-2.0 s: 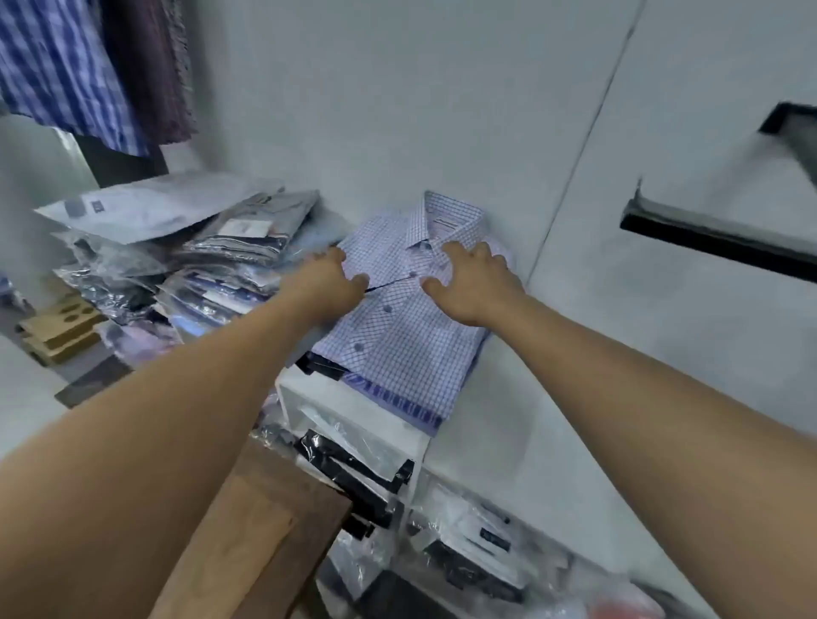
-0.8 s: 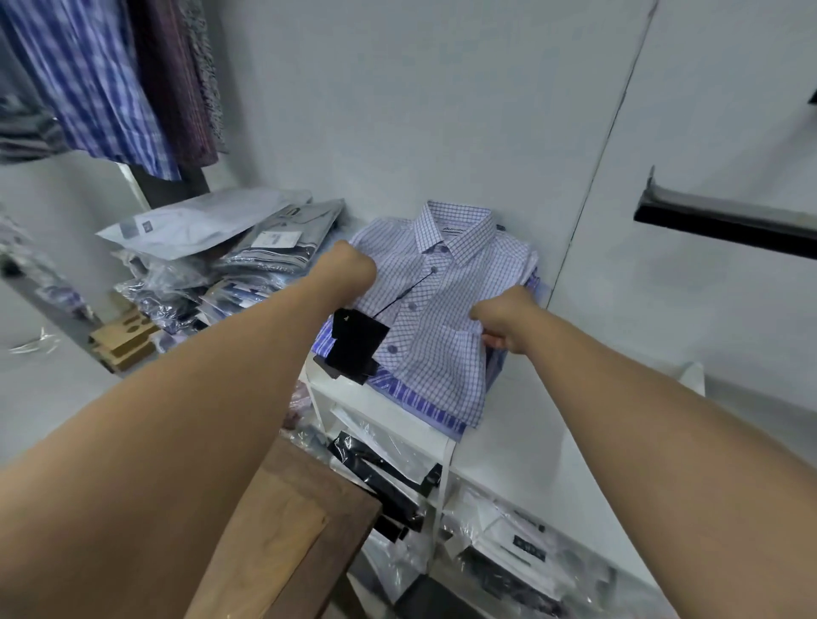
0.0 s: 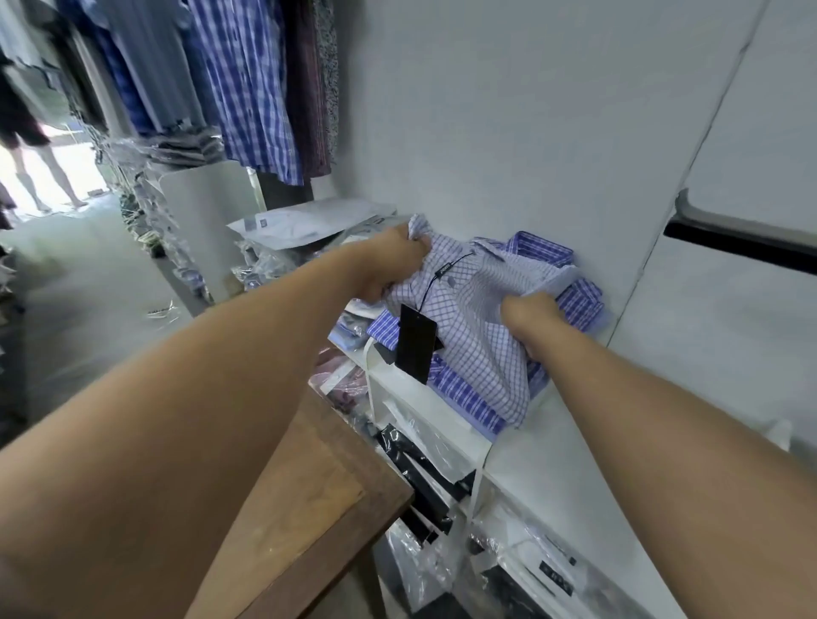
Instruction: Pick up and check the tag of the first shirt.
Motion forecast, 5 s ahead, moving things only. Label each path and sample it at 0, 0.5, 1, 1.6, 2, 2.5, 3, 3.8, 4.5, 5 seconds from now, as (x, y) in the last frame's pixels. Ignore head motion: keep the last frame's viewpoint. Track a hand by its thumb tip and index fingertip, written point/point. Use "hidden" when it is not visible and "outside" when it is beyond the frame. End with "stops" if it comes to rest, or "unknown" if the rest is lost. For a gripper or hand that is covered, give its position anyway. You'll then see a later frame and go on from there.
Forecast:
light blue checked shirt: (470, 313) (342, 373) (140, 475) outside outside outside outside outside outside outside
bunch of black hang tags: (416, 342) (297, 418) (157, 543) outside outside outside outside outside outside outside
left hand: (429, 234)/(430, 245) (310, 288)/(319, 306) (55, 340)/(96, 345) outside outside outside outside outside outside outside
right hand: (505, 304)/(518, 311) (374, 333)/(430, 294) (213, 372)/(244, 354) (45, 463)/(56, 392) (53, 489)/outside outside outside outside outside (23, 472)/outside

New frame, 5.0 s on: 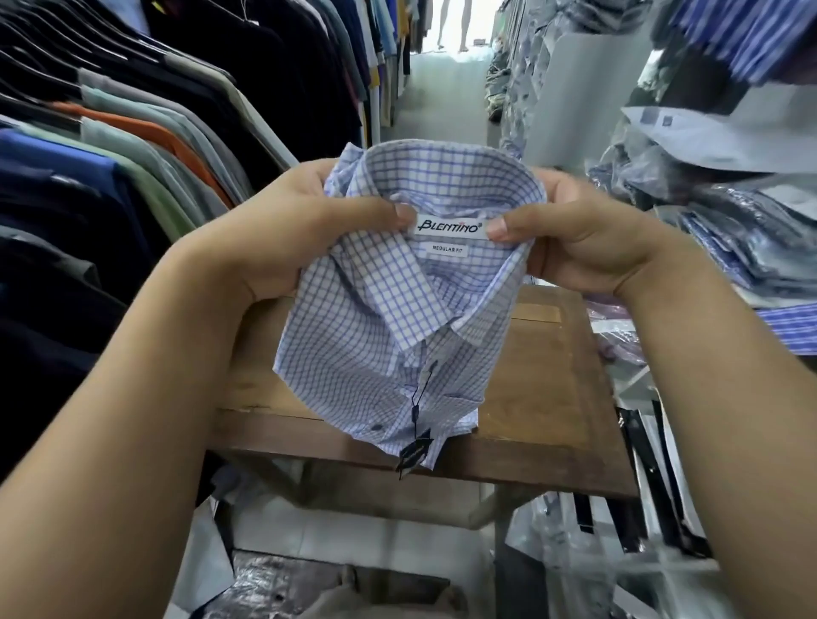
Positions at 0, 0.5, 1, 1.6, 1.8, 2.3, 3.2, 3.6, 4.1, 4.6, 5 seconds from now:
light blue checked shirt: (406, 313) (386, 297) (388, 293) (388, 287) (385, 286) (387, 287) (388, 289) (388, 289) (386, 303) (383, 301) (375, 297)
bunch of black hang tags: (414, 453) (393, 423) (366, 443) (360, 418) (365, 418) (369, 418) (370, 420) (373, 420) (378, 422) (373, 419) (369, 418)
left hand: (407, 221)/(409, 206) (383, 195)/(401, 179) (390, 189)/(409, 183) (387, 183)/(405, 175) (383, 182)/(403, 168) (386, 191)/(405, 178) (388, 168)/(399, 155) (393, 181)/(381, 121) (417, 205)/(415, 195) (397, 179)/(404, 196) (390, 169)/(377, 136)
right hand: (487, 239)/(453, 204) (445, 216)/(435, 189) (442, 200)/(438, 191) (444, 192)/(447, 185) (438, 192)/(442, 183) (448, 199)/(445, 181) (455, 184)/(432, 176) (460, 186)/(464, 145) (455, 188)/(457, 157) (432, 196)/(446, 169) (418, 187)/(441, 159)

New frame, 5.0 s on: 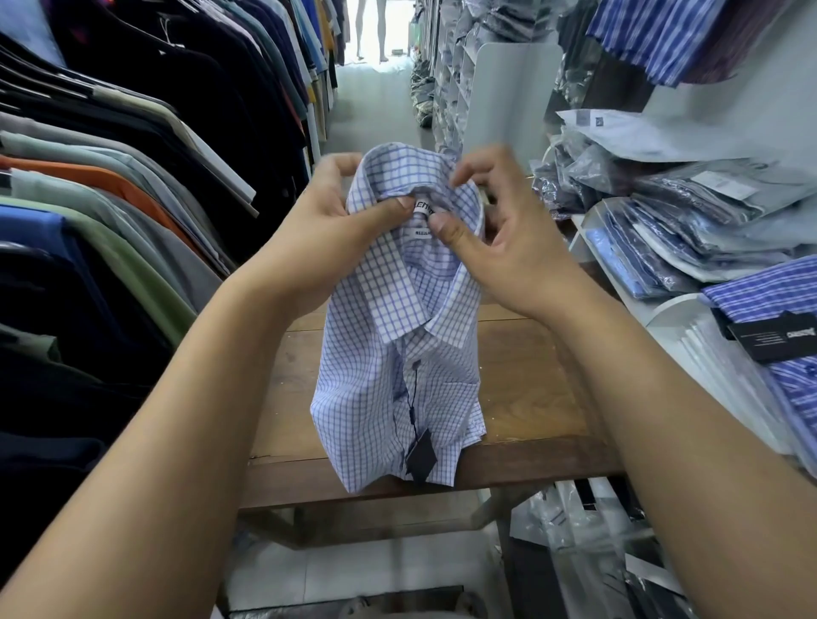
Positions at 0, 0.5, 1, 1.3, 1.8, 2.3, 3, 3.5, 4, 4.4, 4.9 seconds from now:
light blue checked shirt: (402, 329) (408, 337) (414, 339) (407, 335) (407, 341) (411, 350) (417, 342) stops
left hand: (405, 200)/(382, 167) (414, 215)/(400, 171) (423, 233)/(417, 229) (421, 212)/(406, 209) (406, 214)/(397, 202) (415, 220)/(413, 218) (415, 225)/(396, 195) (395, 203)/(383, 182) (402, 180)/(393, 179) (403, 213)/(409, 211) (428, 211)/(419, 216)
right hand: (434, 215)/(454, 186) (449, 215)/(454, 229) (449, 205)/(449, 209) (436, 228)/(448, 210) (448, 210)/(443, 213) (448, 212)/(437, 214) (455, 209)/(464, 195) (461, 211)/(488, 192) (429, 231)/(453, 194) (455, 204)/(472, 196) (465, 206)/(447, 207)

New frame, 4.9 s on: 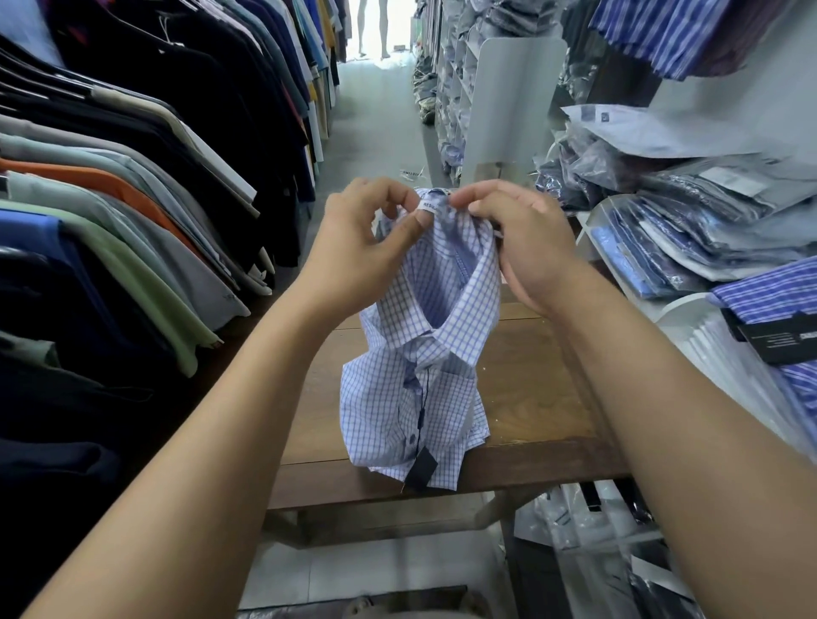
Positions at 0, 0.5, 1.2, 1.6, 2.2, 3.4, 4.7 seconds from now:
left hand: (429, 212)/(420, 217) (412, 199)/(409, 200) (415, 204)/(402, 188) (409, 198)/(407, 191) (399, 191)/(370, 183) (400, 191)/(372, 175) (393, 195)/(377, 192)
right hand: (468, 207)/(449, 208) (438, 200)/(433, 214) (444, 203)/(442, 198) (444, 200)/(431, 211) (443, 200)/(444, 194) (442, 194)/(441, 201) (438, 180)/(431, 200)

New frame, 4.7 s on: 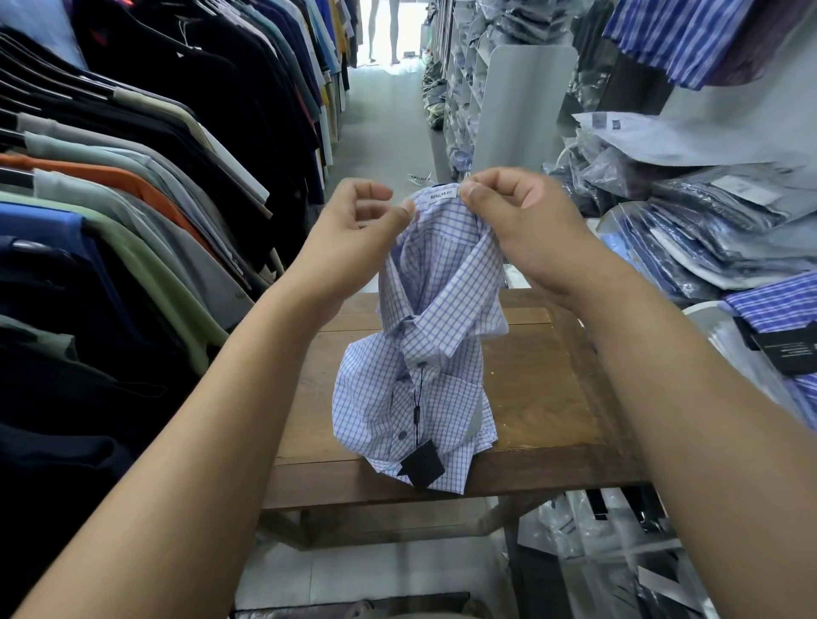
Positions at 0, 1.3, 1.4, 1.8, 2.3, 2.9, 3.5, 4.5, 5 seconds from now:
light blue checked shirt: (421, 347) (413, 332) (417, 315) (416, 317) (397, 375) (413, 413) stops
bunch of black hang tags: (421, 465) (403, 405) (406, 402) (393, 390) (407, 345) (410, 331) (417, 330) (428, 335) (437, 308)
left hand: (411, 198)/(394, 195) (389, 164)/(379, 183) (397, 159)/(389, 176) (417, 186)/(404, 188) (407, 277)/(389, 280) (414, 333)/(417, 324) (391, 309)/(399, 315) (427, 318)/(405, 323) (418, 311)/(429, 311)
right hand: (457, 184)/(449, 203) (416, 290)/(434, 297) (416, 345)/(427, 344) (399, 333)/(398, 351) (424, 284)/(419, 302) (423, 299)/(410, 306) (428, 315)/(417, 315) (427, 317)/(417, 312) (435, 292)/(416, 289)

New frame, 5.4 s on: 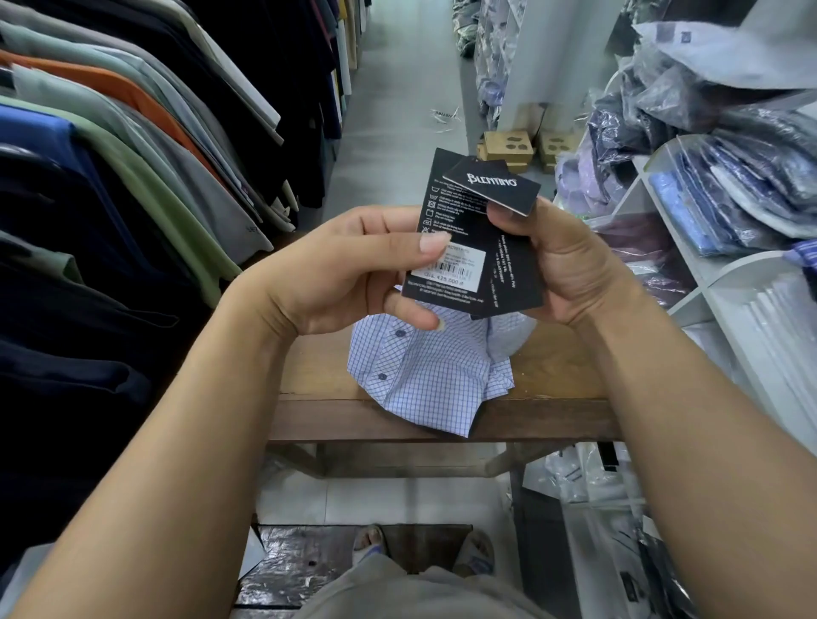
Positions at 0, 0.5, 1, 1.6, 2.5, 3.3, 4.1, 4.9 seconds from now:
bunch of black hang tags: (472, 235) (477, 237) (489, 238) (495, 238) (496, 235) (492, 229) (486, 223) (486, 226)
left hand: (454, 255)/(482, 253) (439, 252)/(469, 225) (441, 249)/(472, 219) (453, 254)/(479, 219) (450, 256)/(477, 221) (447, 244)/(472, 213) (438, 234)/(474, 203) (438, 242)/(473, 204)
right hand: (470, 220)/(421, 206) (467, 219)/(412, 212) (487, 219)/(428, 196) (491, 225)/(428, 198) (497, 227)/(430, 204) (476, 206)/(405, 208) stops

